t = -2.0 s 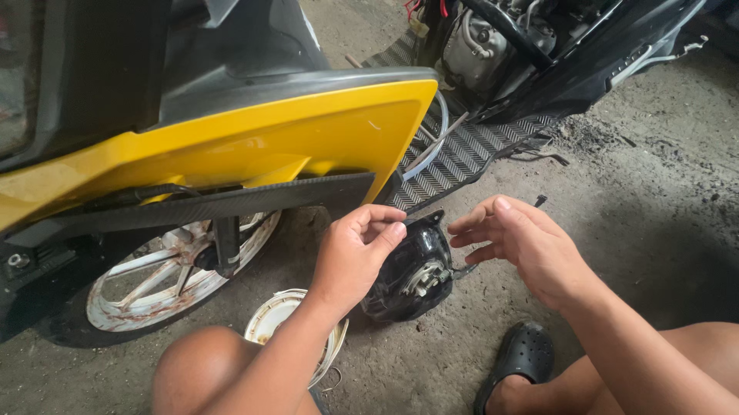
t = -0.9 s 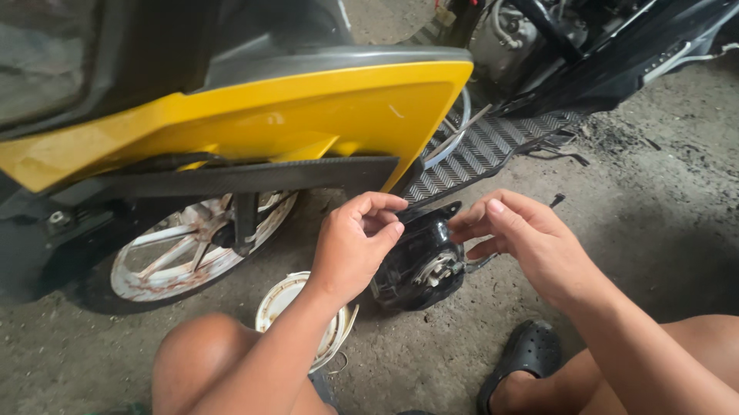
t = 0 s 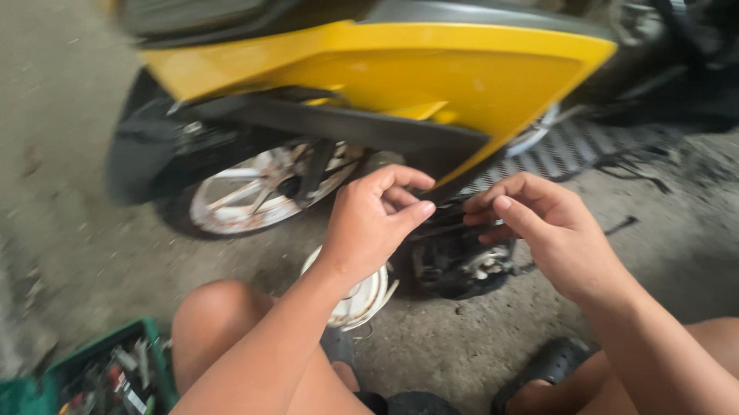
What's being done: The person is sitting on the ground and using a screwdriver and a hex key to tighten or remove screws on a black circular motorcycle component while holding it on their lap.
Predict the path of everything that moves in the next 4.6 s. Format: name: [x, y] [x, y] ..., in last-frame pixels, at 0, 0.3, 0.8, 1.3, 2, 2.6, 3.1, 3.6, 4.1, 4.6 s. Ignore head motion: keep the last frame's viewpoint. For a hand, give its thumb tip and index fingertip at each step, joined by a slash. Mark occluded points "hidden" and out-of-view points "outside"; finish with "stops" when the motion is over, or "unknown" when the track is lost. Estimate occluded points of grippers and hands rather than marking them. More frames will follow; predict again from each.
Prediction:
black metal fuel tank with attached hose: [460, 258] [460, 258] [460, 258] [460, 258] [460, 258] [479, 246] [479, 246] [480, 246] [481, 245] [483, 251]
long silver hex key: hidden hidden hidden hidden [549, 234] [533, 257] [548, 244] [546, 250] [546, 250] [555, 247]
left hand: [430, 208]/[425, 185] [265, 189]/[252, 160] [276, 245]/[272, 222] [424, 233]/[424, 208] [518, 252]/[514, 255] [504, 245]/[495, 198] [495, 251]/[493, 201] [496, 250]/[496, 201] [510, 250]/[504, 199] [524, 252]/[507, 208]
right hand: [499, 200]/[486, 206] [349, 199]/[342, 203] [353, 295]/[350, 295] [388, 314]/[383, 302] [531, 245]/[529, 243] [529, 257]/[529, 259] [526, 253]/[525, 257] [525, 255]/[526, 259] [528, 253]/[532, 252] [537, 255]/[543, 251]

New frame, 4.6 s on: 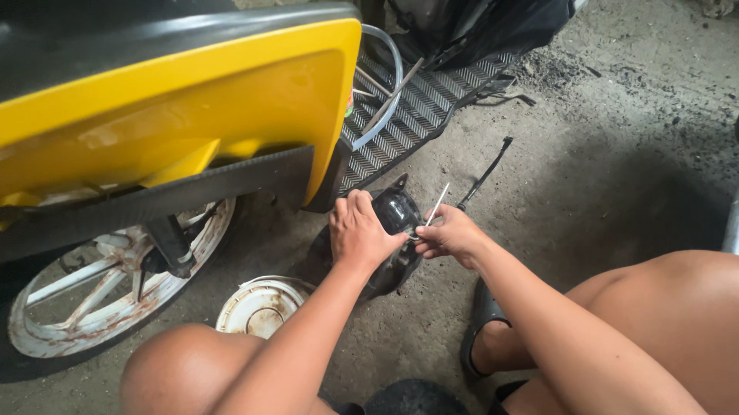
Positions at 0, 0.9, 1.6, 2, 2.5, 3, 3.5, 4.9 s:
long silver hex key: [433, 213] [444, 226] [445, 228] [441, 222] [436, 214] [444, 211] [440, 214] [426, 254]
left hand: [404, 234]/[369, 200] [432, 235]/[402, 186] [433, 236]/[407, 186] [435, 228]/[405, 183] [432, 238]/[406, 184] [426, 249]/[399, 186] [425, 247]/[398, 182] [429, 223]/[399, 164]
right hand: [419, 229]/[425, 220] [463, 173]/[453, 192] [468, 171]/[458, 190] [445, 152]/[437, 183] [441, 200]/[440, 210] [440, 235]/[439, 233] [436, 236]/[436, 233] [421, 256]/[424, 258]

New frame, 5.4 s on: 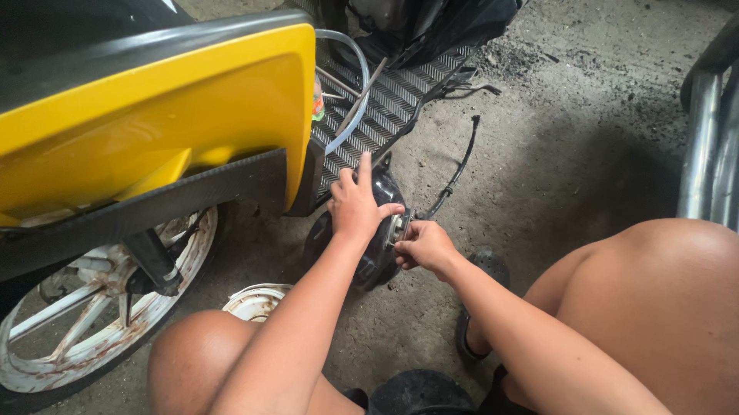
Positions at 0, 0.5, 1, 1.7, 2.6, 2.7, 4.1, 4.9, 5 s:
black metal fuel tank with attached hose: [365, 231] [365, 231] [366, 231] [376, 231] [377, 225] [374, 226] [383, 211] stops
long silver hex key: [406, 236] [404, 232] [405, 237] [424, 225] [431, 211] [430, 210] [422, 217] [428, 202] [430, 188]
left hand: [402, 212]/[363, 155] [386, 228]/[355, 165] [387, 238]/[346, 180] [378, 220]/[346, 199] [393, 208]/[354, 174] [395, 217]/[352, 180] [403, 162]/[362, 161] [406, 160]/[363, 159] [404, 159]/[359, 156]
right hand: [397, 244]/[400, 246] [398, 240]/[405, 241] [399, 246]/[405, 243] [415, 249]/[419, 245] [416, 237]/[420, 231] [413, 241]/[418, 232] [450, 147]/[440, 171] [439, 163]/[429, 189] [431, 189]/[424, 203]

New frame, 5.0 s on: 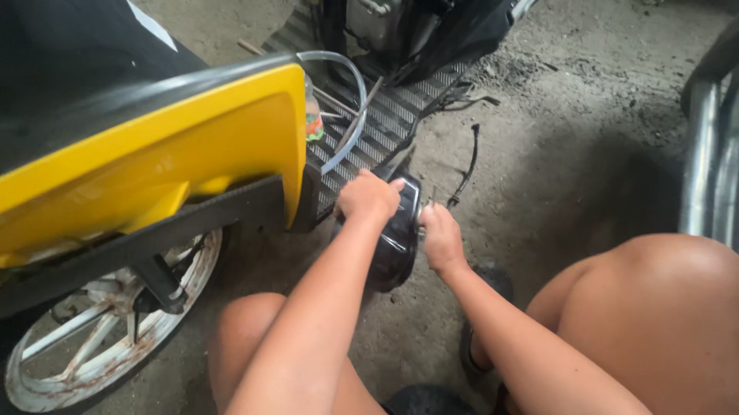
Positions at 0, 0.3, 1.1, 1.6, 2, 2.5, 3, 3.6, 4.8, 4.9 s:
black metal fuel tank with attached hose: [387, 234] [383, 242] [376, 254] [377, 249] [377, 249] [376, 249] [377, 248] [378, 247] [381, 241] [380, 240]
long silver hex key: [430, 207] [420, 265] [428, 246] [420, 247] [424, 227] [423, 234] [420, 236] [418, 238] hidden hidden
left hand: [403, 180]/[359, 177] [395, 190]/[353, 190] [378, 212]/[340, 210] [377, 206]/[339, 206] [381, 210]/[343, 207] [383, 211]/[344, 209] [384, 214]/[346, 211] [383, 211]/[346, 210] [383, 202]/[346, 203] [385, 203]/[348, 204]
right hand: [431, 209]/[424, 222] [419, 263]/[416, 255] [435, 244]/[433, 242] [417, 251]/[417, 249] [415, 249]/[416, 249] [413, 251]/[412, 251] [411, 254]/[413, 255] [415, 245]/[411, 245] [422, 203]/[414, 213] [423, 205]/[416, 215]

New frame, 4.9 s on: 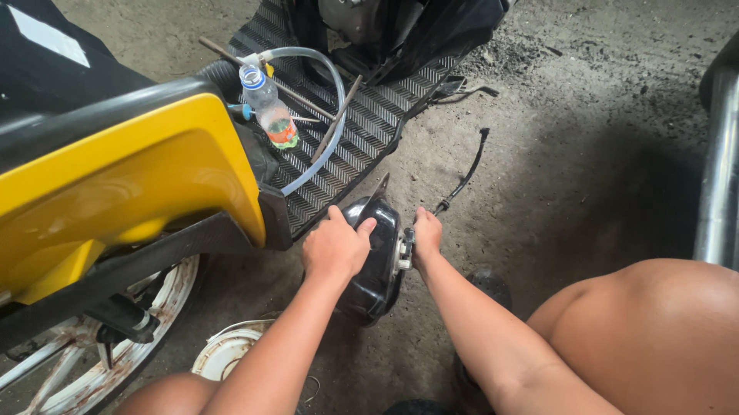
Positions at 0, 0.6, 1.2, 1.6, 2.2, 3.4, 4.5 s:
black metal fuel tank with attached hose: [369, 261] [371, 266] [371, 272] [371, 274] stops
long silver hex key: hidden hidden [416, 235] [440, 237] [410, 201] [427, 212] [469, 175]
left hand: [373, 220]/[334, 220] [367, 218]/[330, 223] [368, 230]/[327, 227] [369, 240]/[330, 237] [366, 252]/[330, 247] [362, 253]/[328, 240] [360, 247]/[324, 247]
right hand: [421, 209]/[414, 220] [419, 200]/[416, 218] [409, 262]/[412, 264] [425, 258]/[425, 262] [408, 231]/[414, 231] [418, 231]/[417, 238] [447, 196]/[440, 198]

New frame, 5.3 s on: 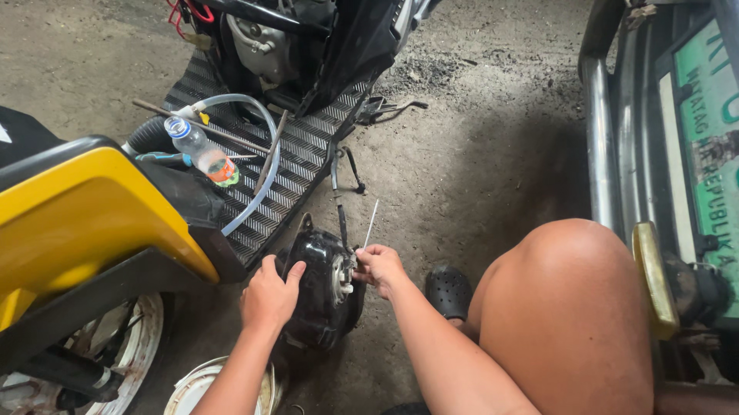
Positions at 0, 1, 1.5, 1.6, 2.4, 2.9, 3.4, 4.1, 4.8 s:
black metal fuel tank with attached hose: [321, 288] [314, 288] [308, 294] [306, 297] [299, 301] [302, 295] stops
long silver hex key: [369, 229] [367, 234] [365, 238] [363, 237] [354, 242] [365, 239] [360, 248] stops
left hand: [301, 263]/[271, 257] [296, 268]/[268, 257] [292, 277]/[264, 266] [291, 278]/[263, 268] [306, 260]/[282, 245] [298, 244]/[289, 241] [293, 246]/[282, 241] [295, 247]/[285, 243] [299, 250]/[290, 245]

